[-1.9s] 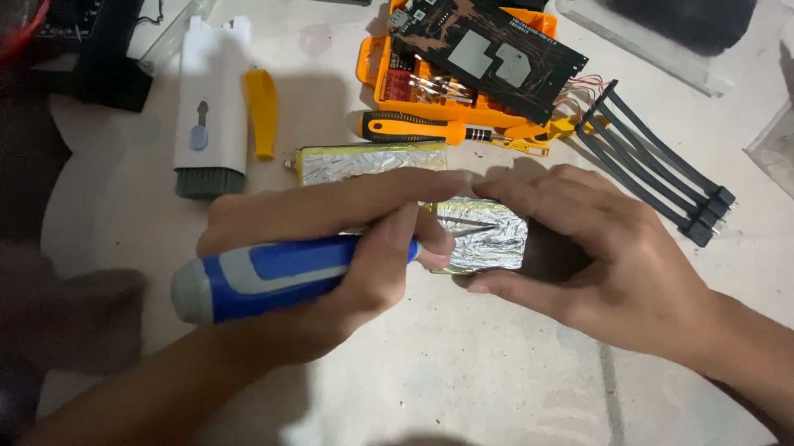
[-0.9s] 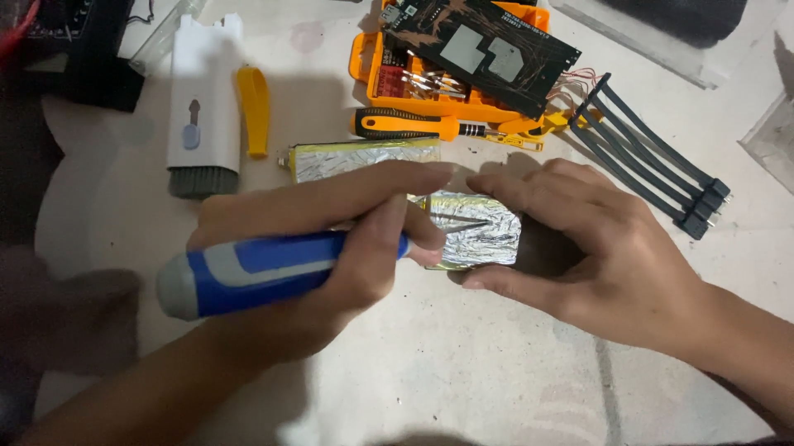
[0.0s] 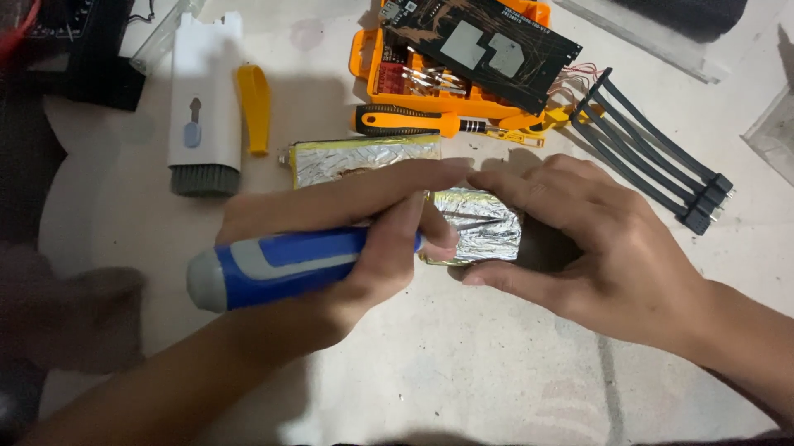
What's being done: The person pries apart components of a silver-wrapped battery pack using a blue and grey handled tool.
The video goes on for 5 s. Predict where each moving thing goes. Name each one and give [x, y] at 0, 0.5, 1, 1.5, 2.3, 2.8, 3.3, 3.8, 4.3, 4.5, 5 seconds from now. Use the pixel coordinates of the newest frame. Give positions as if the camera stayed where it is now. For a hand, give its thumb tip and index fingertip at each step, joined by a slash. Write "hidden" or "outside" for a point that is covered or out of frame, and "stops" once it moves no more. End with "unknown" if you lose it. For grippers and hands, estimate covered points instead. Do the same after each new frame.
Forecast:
blue and grey handled screwdriver: [320, 259] [296, 243] [318, 255] [297, 256] [329, 263] [304, 258] [284, 240] [267, 241] [267, 264] [278, 277] [298, 280]
left hand: [417, 197]/[471, 176] [401, 180]/[434, 149] [414, 193]/[465, 171] [405, 192]/[445, 163] [430, 199]/[477, 180] [419, 205]/[457, 178] [389, 177]/[422, 144] [375, 180]/[414, 160] [377, 188]/[425, 179] [383, 205]/[432, 184] [397, 210]/[448, 194]
right hand: [472, 287]/[470, 167] [475, 295]/[471, 177] [472, 293]/[471, 173] [488, 298]/[483, 171] [480, 290]/[469, 184] [476, 293]/[473, 185] [478, 294]/[471, 189] [478, 288]/[473, 185] [479, 289]/[472, 178] stops

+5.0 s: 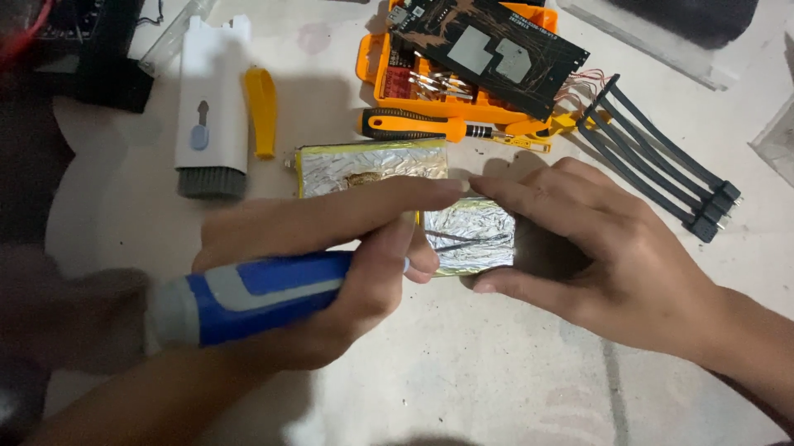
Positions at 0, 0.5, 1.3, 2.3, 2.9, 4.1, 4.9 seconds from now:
blue and grey handled screwdriver: [304, 285] [263, 252] [310, 286] [318, 221] [326, 169] [314, 174] [299, 209]
left hand: [403, 217]/[455, 201] [380, 183]/[416, 150] [415, 211]/[429, 236] [407, 180]/[435, 133] [388, 133]/[420, 108] [375, 130]/[418, 103] [388, 167]/[439, 140]
right hand: [482, 295]/[478, 179] [484, 296]/[478, 175] [487, 295]/[482, 173] [486, 296]/[482, 172] [486, 297]/[485, 168] [510, 290]/[508, 259] [548, 237]/[541, 252]

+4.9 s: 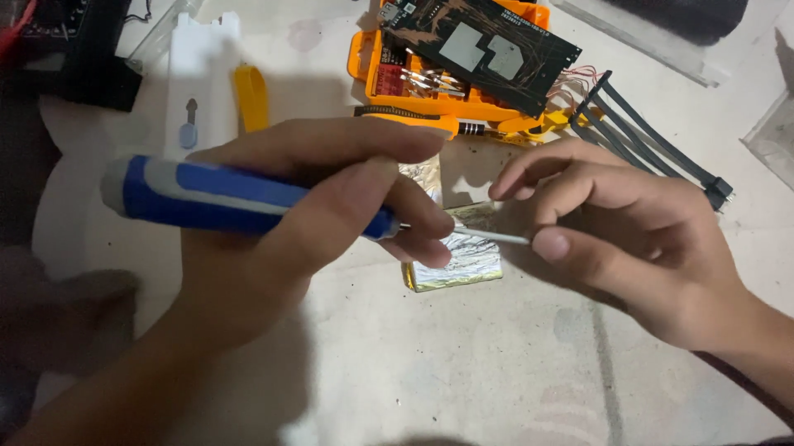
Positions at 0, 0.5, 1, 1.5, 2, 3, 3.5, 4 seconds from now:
blue and grey handled screwdriver: [285, 209] [271, 180] [272, 171] [253, 171] [252, 160] [253, 156] [254, 154] [261, 166]
left hand: [376, 167]/[428, 138] [349, 134]/[403, 106] [338, 124]/[388, 116] [303, 122]/[357, 121] [315, 120]/[362, 116] [324, 106]/[363, 115] [323, 108]/[366, 116] [333, 111]/[378, 130]
right hand: [539, 236]/[533, 251] [582, 192]/[566, 209] [546, 193]/[556, 185] outside [788, 181]/outside outside outside [712, 266]/[714, 206]

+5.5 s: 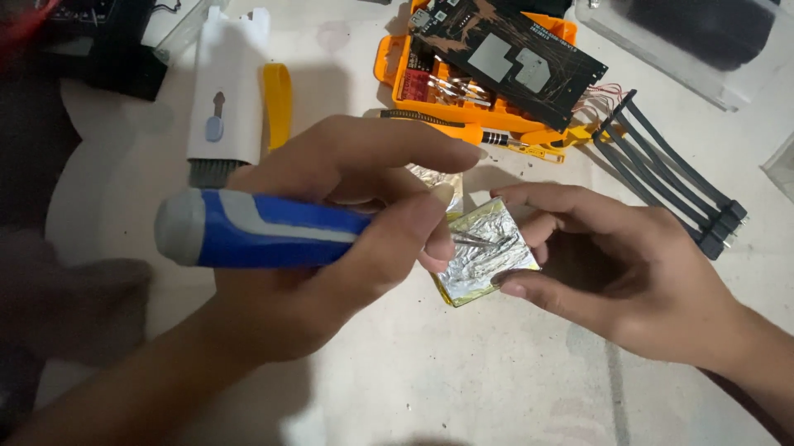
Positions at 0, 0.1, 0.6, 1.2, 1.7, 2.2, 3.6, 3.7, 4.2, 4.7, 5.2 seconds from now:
blue and grey handled screwdriver: [310, 235] [308, 237] [314, 234] [312, 252] [315, 301] [328, 331] [310, 228] [311, 213] [327, 224] [305, 240] [286, 266]
small silver foil-wrapped battery cell: [484, 251] [483, 251] [481, 252] [480, 251] [480, 252] [485, 248] [513, 242] [523, 236] [511, 229] [512, 236] [517, 236]
left hand: [433, 210]/[457, 157] [436, 203]/[455, 158] [432, 204]/[459, 162] [436, 200]/[466, 161] [434, 248]/[479, 215] [468, 286]/[529, 298] [410, 182]/[432, 159] [422, 178]/[439, 160] [442, 201]/[457, 187] [389, 151]/[400, 141] [339, 149]/[344, 146]
right hand: [510, 298]/[493, 200] [510, 297]/[494, 200] [510, 294]/[491, 200] [511, 291]/[493, 206] [509, 293]/[497, 203] [507, 293]/[488, 189] [545, 269]/[509, 191] [554, 258]/[515, 181] [547, 241]/[508, 186] [548, 254]/[527, 200] [550, 253]/[528, 204]

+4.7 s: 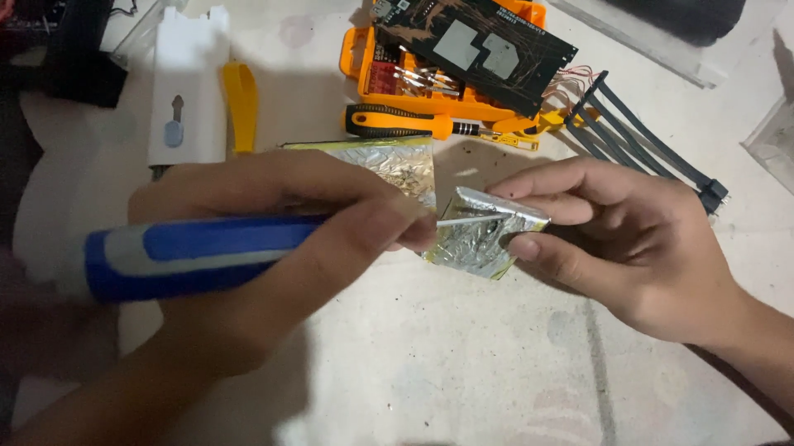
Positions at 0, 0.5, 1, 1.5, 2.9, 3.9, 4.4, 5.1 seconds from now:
blue and grey handled screwdriver: [261, 251] [268, 272] [281, 266] [282, 307] [312, 298] [257, 245] [272, 269] [276, 277]
small silver foil-wrapped battery cell: [484, 234] [488, 233] [488, 231] [483, 227] [481, 233] [481, 254] stops
left hand: [344, 154]/[357, 142] [316, 150]/[322, 147] [351, 409]/[368, 383] [404, 313]/[414, 296] [456, 244]/[450, 250] [400, 199]/[400, 203] [416, 208]/[414, 211] [414, 211]/[407, 210]
right hand: [520, 251]/[498, 195] [522, 249]/[499, 200] [522, 246]/[495, 197] [517, 239]/[489, 194] [514, 243]/[486, 194] [510, 274]/[478, 181] stops

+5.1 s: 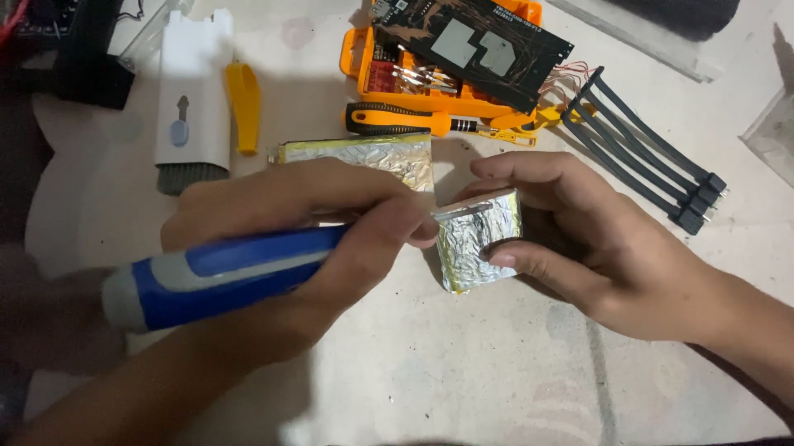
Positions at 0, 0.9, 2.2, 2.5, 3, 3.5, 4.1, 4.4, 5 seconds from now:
blue and grey handled screwdriver: [283, 261] [268, 262] [261, 237] [249, 230] [240, 228] [235, 228] [226, 226] [260, 234] [254, 226]
left hand: [415, 198]/[408, 198] [405, 196]/[411, 200] [393, 175]/[400, 184] [372, 163]/[383, 174] [366, 156]/[380, 165] [360, 153]/[375, 162] [356, 151]/[370, 150] [377, 176]/[390, 183] [368, 159]/[386, 166]
right hand: [505, 262]/[481, 175] [504, 261]/[476, 171] [500, 245]/[488, 185] [501, 211]/[505, 197] [559, 153]/[551, 176] [516, 210]/[512, 201] [544, 188]/[547, 202] [627, 152]/[612, 200] [575, 165]/[573, 200]

